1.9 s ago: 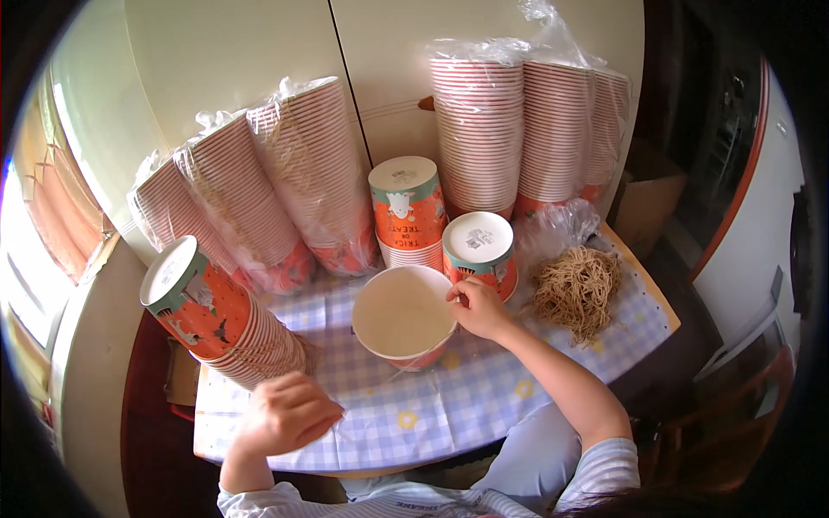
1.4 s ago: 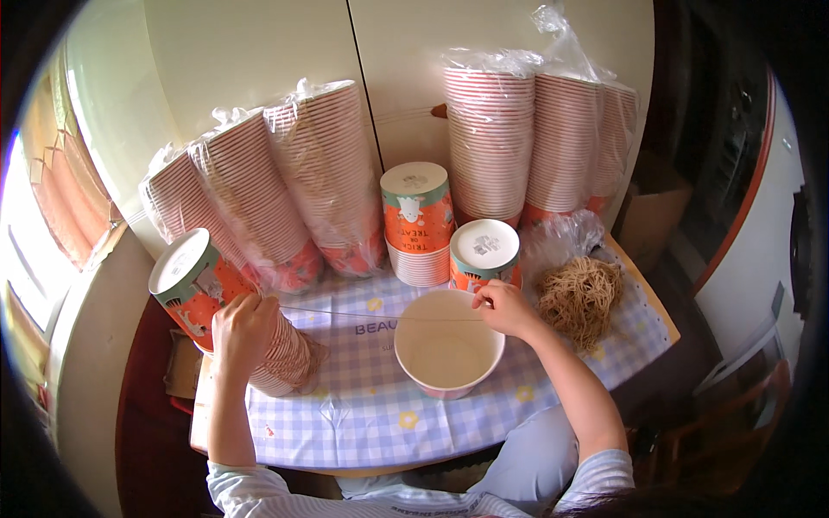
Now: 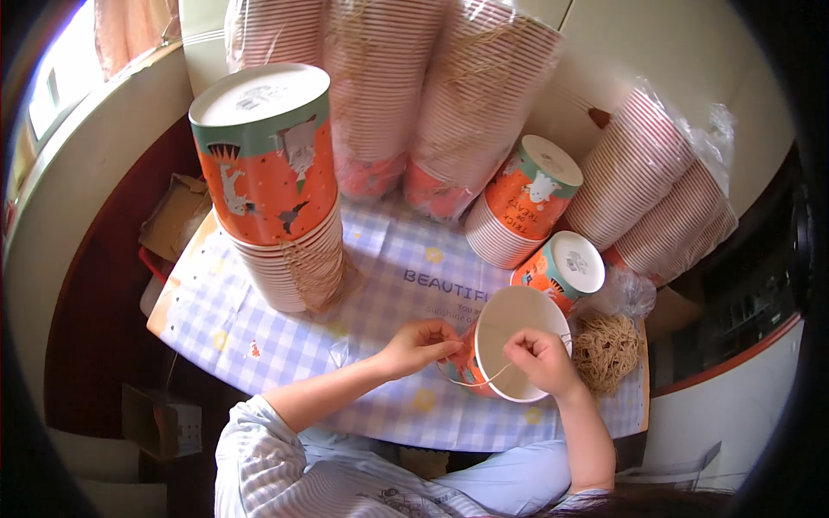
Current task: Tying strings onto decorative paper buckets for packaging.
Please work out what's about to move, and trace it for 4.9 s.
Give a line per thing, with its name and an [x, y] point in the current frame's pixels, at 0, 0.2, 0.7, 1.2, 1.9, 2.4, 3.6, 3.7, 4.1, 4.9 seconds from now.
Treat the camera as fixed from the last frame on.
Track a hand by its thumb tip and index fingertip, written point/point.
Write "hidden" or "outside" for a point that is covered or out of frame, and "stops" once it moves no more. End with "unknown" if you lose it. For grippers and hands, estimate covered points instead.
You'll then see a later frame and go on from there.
orange paper bucket: [513, 343] [510, 343] [511, 344] [511, 344] [528, 345] [541, 351] stops
piece of twine string: [477, 382] [474, 384] [476, 387] [476, 388] [466, 380] [499, 347] [512, 336] [513, 336] [517, 329] [497, 331]
left hand: [454, 345]/[458, 344] [464, 355]/[467, 350] [467, 356]/[471, 341] [467, 357]/[470, 342] [449, 369]/[461, 347] outside [487, 358]/[488, 346] [491, 352]/[492, 342] [504, 334]/[502, 329] [505, 320]/[502, 320]
right hand: [505, 350]/[506, 358] [492, 350]/[491, 345] [485, 355]/[483, 343] [484, 357]/[483, 345] [496, 344]/[499, 340] [519, 324]/[520, 325] [529, 321]/[529, 322] [528, 321]/[528, 322] [530, 316]/[534, 317] [482, 350]/[478, 334]

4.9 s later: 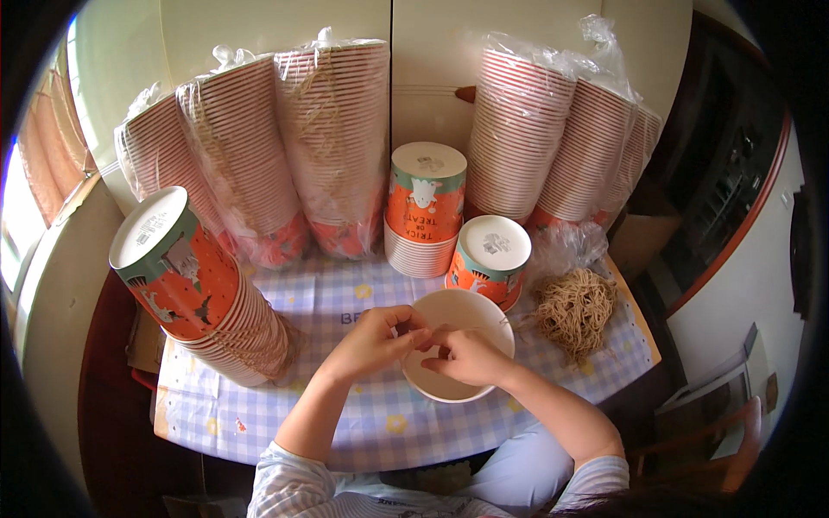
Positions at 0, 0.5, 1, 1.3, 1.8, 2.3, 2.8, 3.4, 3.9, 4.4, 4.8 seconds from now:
piece of twine string: [429, 342] [412, 360] [428, 356] [444, 347] [431, 341] [431, 343] [420, 340] [426, 349] stops
left hand: [426, 330]/[427, 331] [427, 338]/[426, 336] [425, 347]/[427, 344] [434, 352]/[431, 351] [425, 332]/[429, 339] [424, 334]/[425, 337] [412, 306]/[408, 297] [419, 347]/[422, 336] [429, 340]/[426, 345] stops
right hand: [424, 364]/[417, 350] [415, 375]/[414, 371] [442, 356]/[441, 352] [445, 336]/[444, 327] [434, 353]/[422, 337] [430, 349]/[431, 347] [431, 349]/[434, 347] [433, 348]/[435, 345] [436, 345]/[436, 344] [443, 347]/[441, 340] [442, 356]/[438, 352]

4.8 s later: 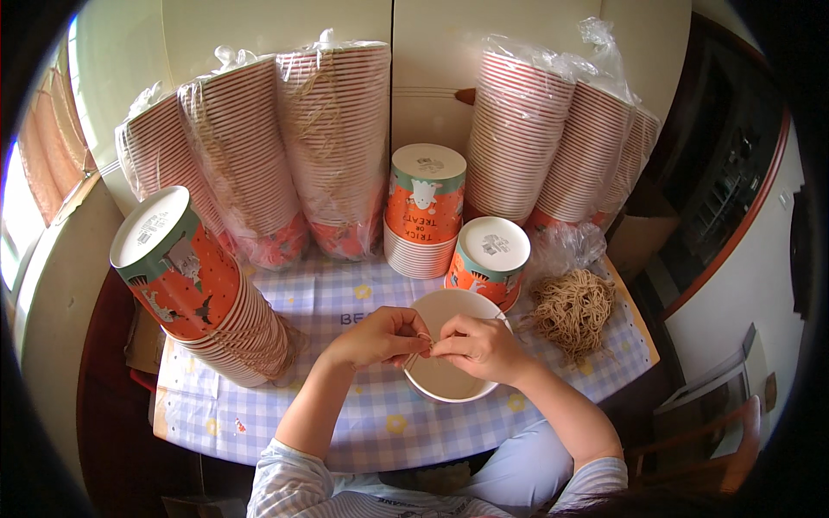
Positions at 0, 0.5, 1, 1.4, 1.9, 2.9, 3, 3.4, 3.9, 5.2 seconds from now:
left hand: [428, 345]/[426, 343] [429, 343]/[429, 343] [428, 342]/[429, 341] [431, 345]/[430, 339] [432, 346]/[428, 340] [428, 347]/[420, 340] [428, 346]/[420, 340] [424, 335]/[428, 328] [434, 338]/[433, 331] [411, 340]/[411, 337]
right hand: [442, 356]/[438, 352] [437, 348]/[438, 343] [439, 348]/[440, 344] [439, 342]/[442, 338] [437, 342]/[439, 334] [440, 343]/[445, 337] [440, 343]/[445, 337] [439, 341]/[442, 337] [440, 334]/[442, 329] [439, 340]/[434, 338]

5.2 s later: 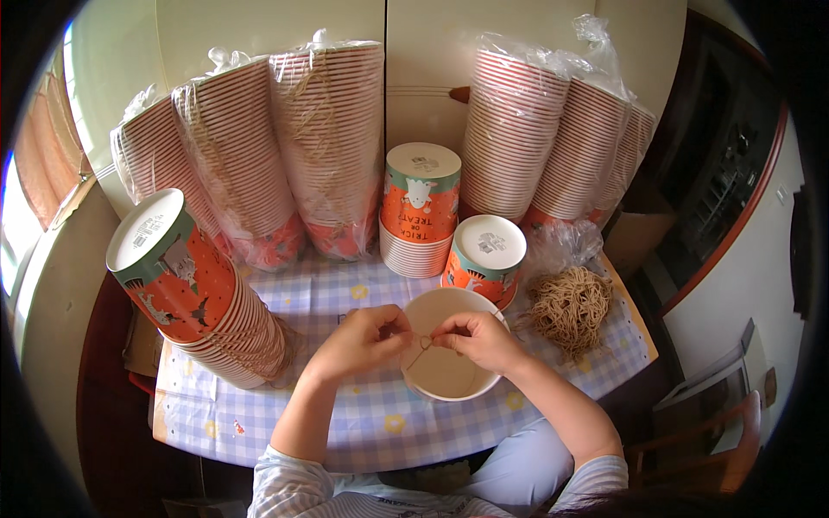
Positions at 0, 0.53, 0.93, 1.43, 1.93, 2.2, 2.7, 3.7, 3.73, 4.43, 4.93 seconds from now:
left hand: [408, 339]/[408, 337] [413, 340]/[401, 331] [424, 348]/[423, 337] [424, 339]/[421, 330] [424, 338]/[422, 331] [426, 336]/[425, 329] [421, 328]/[419, 324] [431, 335]/[421, 336] [431, 334]/[422, 336] [428, 332]/[421, 335] [417, 329]/[415, 326]

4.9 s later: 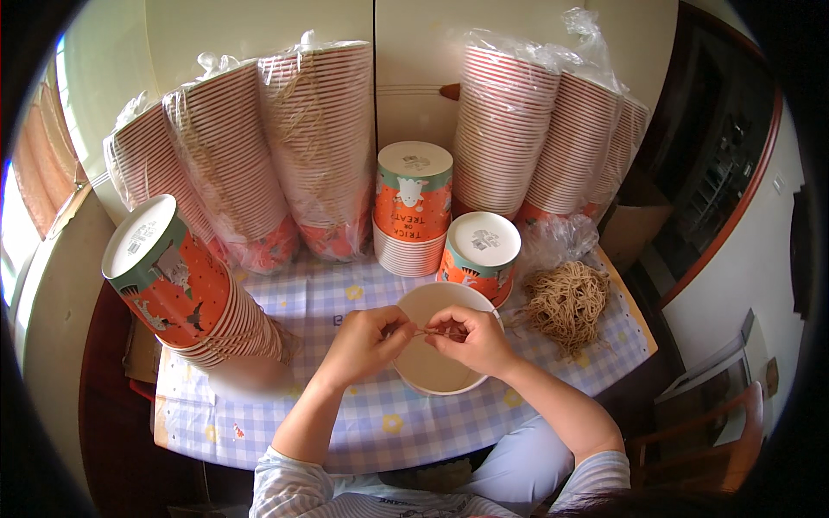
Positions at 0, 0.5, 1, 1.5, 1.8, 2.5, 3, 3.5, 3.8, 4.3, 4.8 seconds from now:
left hand: [411, 329]/[410, 326] [406, 322]/[405, 322] [420, 332]/[418, 332] [407, 320]/[403, 323] [403, 316]/[399, 322] [398, 317]/[396, 320] [415, 332]/[416, 329] [429, 338]/[421, 337] [428, 337]/[415, 335] [424, 340]/[419, 339] [402, 342]/[390, 346]
right hand: [431, 338]/[430, 329] [431, 335]/[430, 331] [427, 340]/[427, 332] [428, 342]/[428, 336] [427, 342]/[428, 332] [433, 337]/[432, 335] [444, 327]/[442, 313] [445, 324]/[451, 310] stops

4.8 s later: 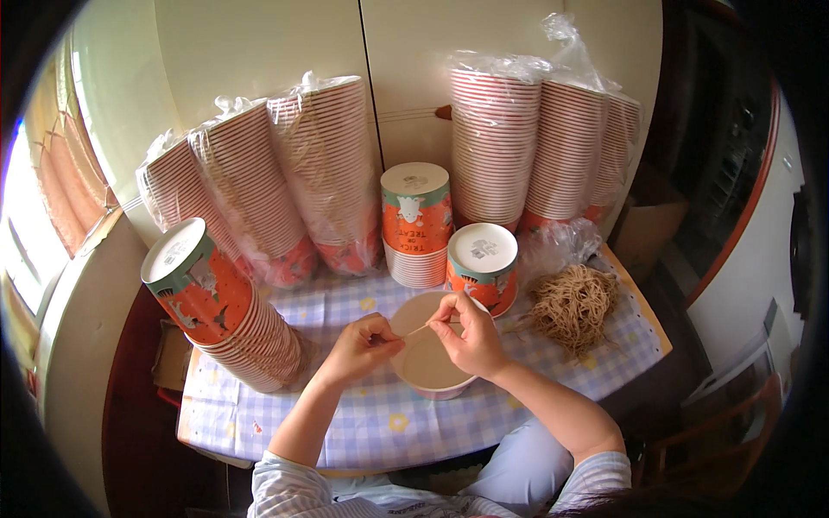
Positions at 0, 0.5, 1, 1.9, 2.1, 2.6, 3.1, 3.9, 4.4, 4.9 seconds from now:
orange paper bucket: [440, 344] [438, 343] [386, 331] [381, 333] [381, 337] [391, 337] [399, 338] [252, 292] [150, 230] [183, 263]
piece of twine string: [416, 332] [394, 376] [397, 392] [385, 392] [380, 392] [388, 391] [397, 407] [343, 281] [202, 165] [226, 229]
left hand: [403, 343]/[391, 346] [379, 371]/[373, 369] [393, 394]/[385, 392] [366, 384]/[367, 383] [351, 375]/[353, 377] [358, 369]/[360, 373] [338, 361]/[337, 342] [198, 288]/[202, 278] [114, 283]/[114, 213] [166, 285]/[147, 240]
right hand: [433, 321]/[442, 314] [411, 391]/[408, 363] [420, 391]/[418, 388] [421, 401]/[422, 403] [428, 406]/[431, 408] [433, 411]/[436, 412] [422, 420]/[424, 415] [363, 318]/[349, 289] [176, 141]/[202, 139] [199, 189]/[220, 195]

